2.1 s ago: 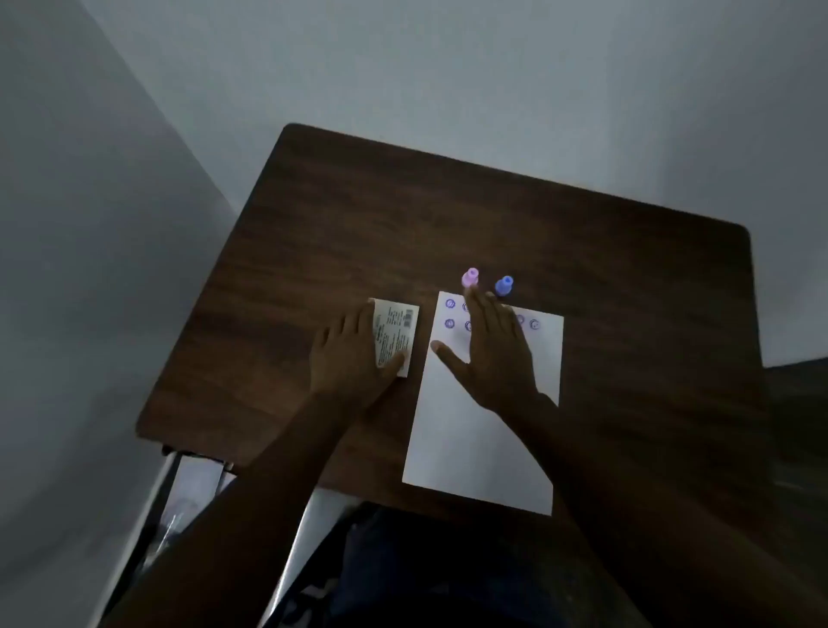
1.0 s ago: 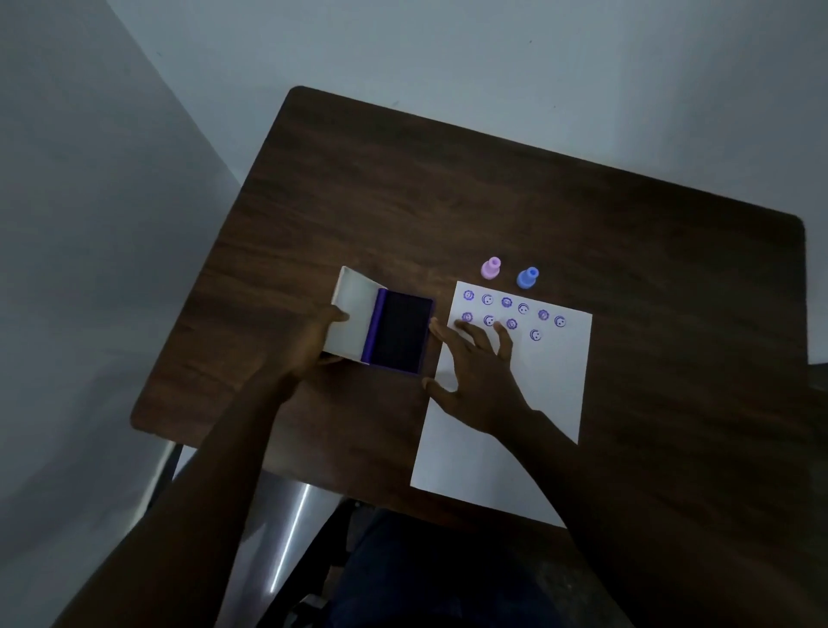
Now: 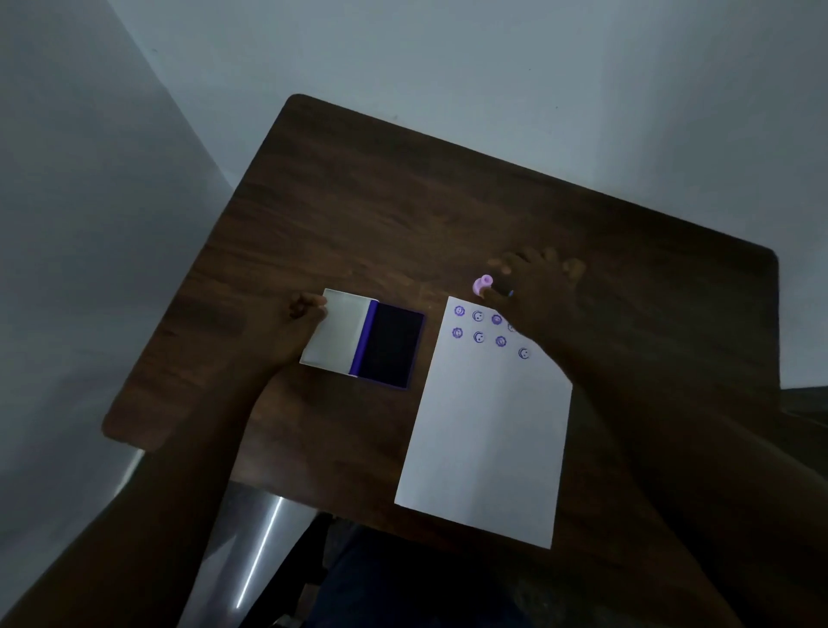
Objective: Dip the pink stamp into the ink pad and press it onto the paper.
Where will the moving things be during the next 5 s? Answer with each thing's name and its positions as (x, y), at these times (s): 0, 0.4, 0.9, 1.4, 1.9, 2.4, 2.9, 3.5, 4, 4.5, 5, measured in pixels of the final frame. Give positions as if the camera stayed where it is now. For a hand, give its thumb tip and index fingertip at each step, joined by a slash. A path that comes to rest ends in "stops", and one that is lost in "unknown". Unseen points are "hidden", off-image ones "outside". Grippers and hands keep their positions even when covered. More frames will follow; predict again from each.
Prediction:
pink stamp: (483, 284) (476, 280) (405, 282) (422, 271) (395, 335) (393, 336) (393, 334) (563, 349) (556, 355) stops
pink stamp cap: hidden hidden (395, 283) (385, 284) (331, 279) (335, 265) (342, 267) (405, 261) (442, 269) (441, 271) (449, 263)
left hand: (324, 308)/(320, 303) (329, 290)/(336, 298) (387, 291)/(395, 275) (377, 290)/(388, 281) (327, 278)/(337, 270) (332, 267)/(341, 257) (337, 267)/(347, 257) (399, 260)/(411, 250) (438, 268)/(449, 261) (435, 268)/(448, 261) (445, 261)/(457, 254)
right hand: (485, 271)/(502, 277) (472, 274)/(489, 296) (412, 283)/(411, 277) (426, 278)/(420, 270) (396, 324)/(402, 332) (393, 333)/(403, 331) (392, 331)/(403, 330) (559, 345)/(564, 341) (550, 351)/(556, 350) stops

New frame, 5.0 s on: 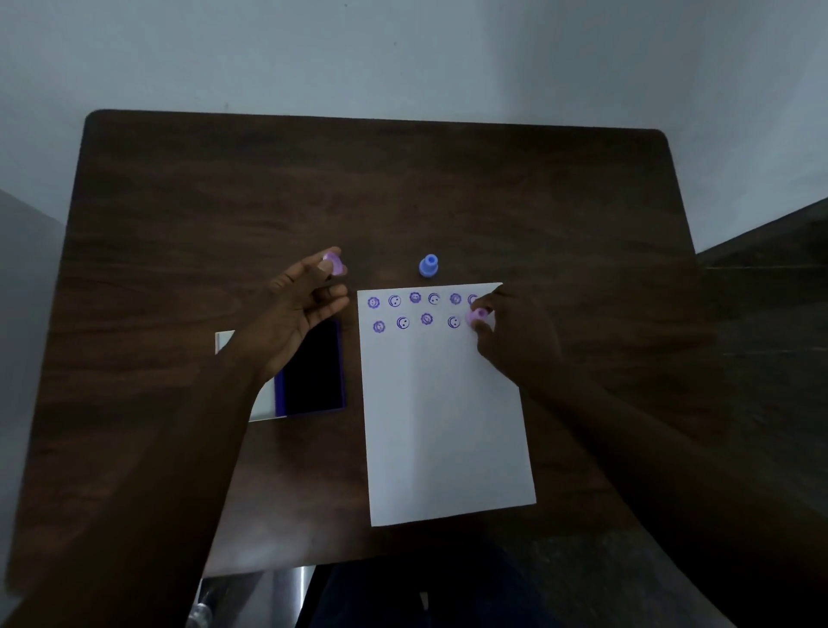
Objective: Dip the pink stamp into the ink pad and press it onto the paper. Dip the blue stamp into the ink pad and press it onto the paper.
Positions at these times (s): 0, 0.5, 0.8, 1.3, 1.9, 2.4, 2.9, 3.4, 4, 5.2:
pink stamp: (477, 316) (479, 317) (518, 287) (537, 291) (421, 293) (415, 305) (415, 318) (400, 270) (379, 263) (379, 263)
pink stamp cap: (334, 264) (333, 265) (325, 268) (320, 280) (391, 298) (397, 308) (397, 322) hidden hidden hidden
blue stamp: (428, 265) (428, 265) (428, 265) (428, 265) (428, 265) (428, 265) (428, 265) (428, 265) hidden (300, 286)
left hand: (328, 263)/(340, 250) (326, 265)/(338, 250) (318, 269)/(329, 251) (315, 286)/(325, 264) (390, 315)/(393, 287) (394, 326)/(397, 296) (399, 334)/(396, 308) (306, 324)/(304, 301) (279, 330)/(277, 310) (266, 319)/(269, 281)
right hand: (478, 319)/(479, 310) (479, 319)/(478, 317) (504, 286)/(503, 293) (540, 297)/(529, 303) (424, 296)/(418, 284) (416, 308)/(412, 298) (410, 323)/(411, 312) (392, 270)/(395, 256) (372, 246)/(390, 256) (291, 292)/(293, 277)

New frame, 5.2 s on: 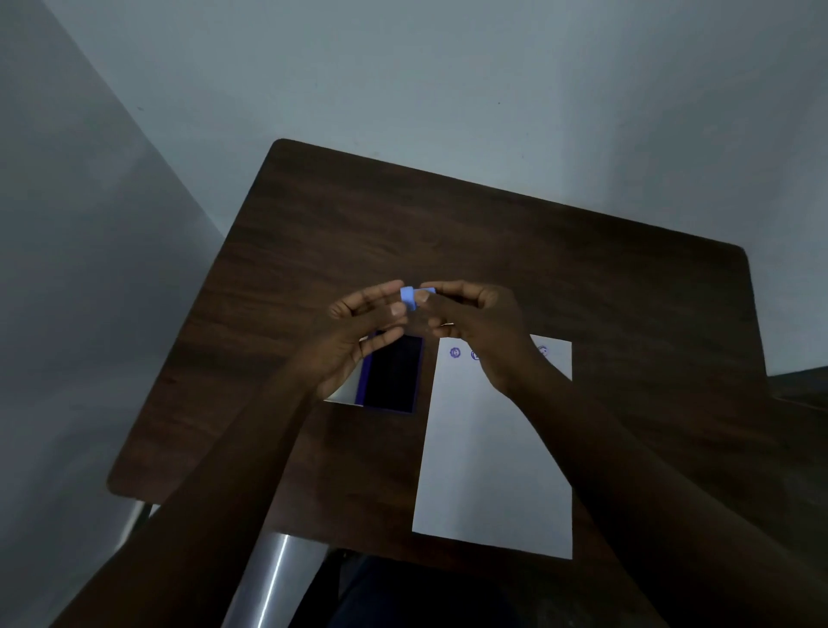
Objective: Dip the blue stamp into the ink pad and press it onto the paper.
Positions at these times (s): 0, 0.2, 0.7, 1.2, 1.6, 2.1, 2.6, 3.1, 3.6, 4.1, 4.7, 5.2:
blue stamp: (417, 297) (413, 298) (423, 323) (401, 358) (399, 360) (399, 359) (402, 355) (579, 347) (565, 368) stops
blue stamp cap: (405, 298) (401, 300) (361, 292) (331, 309) (333, 305) (338, 306) (348, 301) (429, 308) (445, 309) stops
left hand: (398, 311)/(404, 284) (397, 316)/(403, 290) (360, 307)/(365, 289) (331, 319)/(336, 302) (333, 317)/(336, 300) (339, 318)/(341, 300) (346, 314)/(351, 291) (420, 311)/(433, 305) (440, 311)/(449, 300) stops
right hand: (424, 295)/(424, 286) (420, 299)/(419, 287) (421, 326)/(426, 305) (404, 365)/(413, 355) (402, 362)/(406, 352) (398, 360)/(403, 352) (399, 355)/(404, 350) (577, 347)/(575, 341) (558, 373)/(564, 363) (558, 372)/(565, 371) (562, 372)/(568, 369) (564, 369)/(571, 363)

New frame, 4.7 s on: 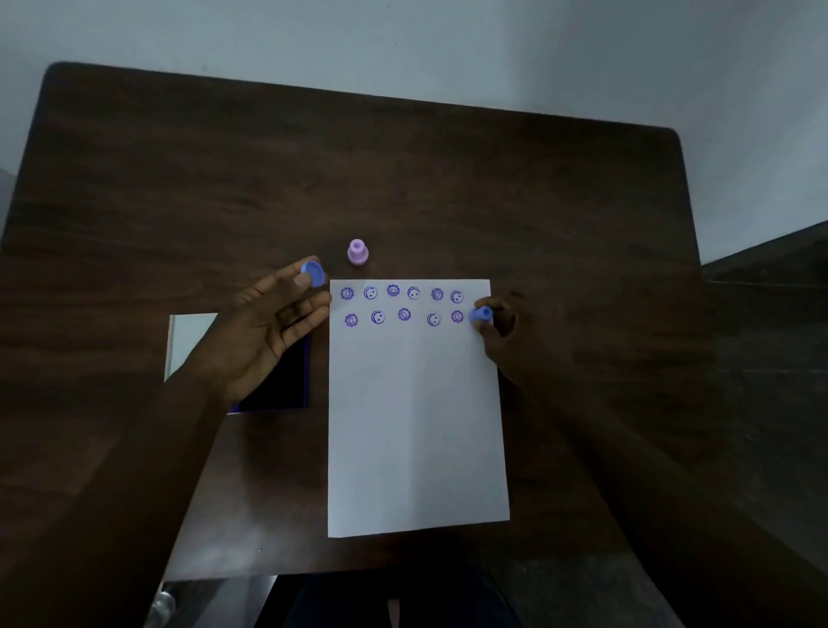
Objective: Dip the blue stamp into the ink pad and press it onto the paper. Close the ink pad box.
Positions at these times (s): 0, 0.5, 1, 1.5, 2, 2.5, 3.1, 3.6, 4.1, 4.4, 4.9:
blue stamp: (480, 315) (481, 315) (574, 268) (394, 283) (345, 301) (342, 322) (392, 254) stops
blue stamp cap: (313, 273) (313, 278) (310, 271) (318, 290) (323, 304) (323, 326) hidden hidden hidden hidden hidden
left hand: (304, 279)/(318, 259) (304, 284)/(318, 266) (301, 278)/(315, 254) (320, 308)/(324, 266) (324, 328)/(323, 289) (326, 343)/(317, 311) (226, 345)/(224, 322) (212, 349)/(210, 327) (134, 356)/(130, 353) (133, 339)/(158, 345) (147, 354)/(153, 341)
right hand: (481, 319)/(489, 313) (480, 317)/(488, 307) (568, 269)/(567, 258) (399, 288)/(391, 269) (352, 307)/(354, 282) (345, 324)/(348, 300) (390, 258)/(394, 236) (387, 266)/(389, 229) (323, 336)/(309, 332) (315, 348)/(306, 341) (315, 342)/(302, 345)

